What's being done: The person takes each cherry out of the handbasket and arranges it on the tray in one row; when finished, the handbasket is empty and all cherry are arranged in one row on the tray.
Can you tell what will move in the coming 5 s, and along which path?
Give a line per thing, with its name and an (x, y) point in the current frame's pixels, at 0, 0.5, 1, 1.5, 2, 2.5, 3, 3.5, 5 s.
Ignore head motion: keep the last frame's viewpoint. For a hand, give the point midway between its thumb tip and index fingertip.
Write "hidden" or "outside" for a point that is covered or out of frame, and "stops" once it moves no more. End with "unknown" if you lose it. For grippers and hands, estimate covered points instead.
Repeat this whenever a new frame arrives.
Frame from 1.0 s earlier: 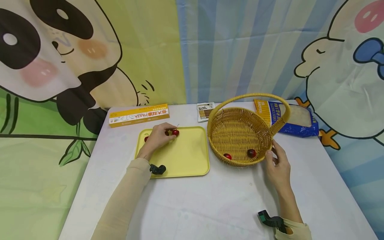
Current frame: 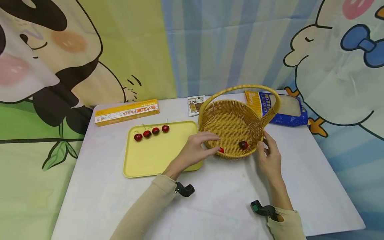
dark red cherry: (243, 145) (243, 145) (243, 145) (243, 145) (239, 139) (235, 137) (226, 140) (213, 141) (180, 128)
left hand: (219, 144) (242, 141) (243, 144) (243, 144) (239, 140) (236, 138) (227, 141) (213, 142) (180, 129)

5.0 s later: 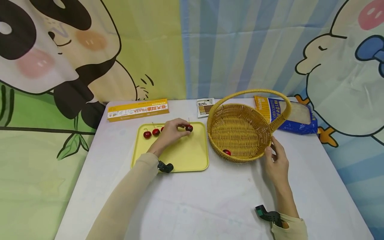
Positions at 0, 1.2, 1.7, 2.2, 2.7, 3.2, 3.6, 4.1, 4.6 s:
bright red cherry: (227, 153) (227, 153) (227, 153) (227, 153) (228, 152) (231, 149) (233, 142) (205, 142) (190, 134)
left hand: (189, 129) (185, 127) (188, 124) (227, 145) (229, 150) (231, 151) (232, 143) (205, 142) (189, 134)

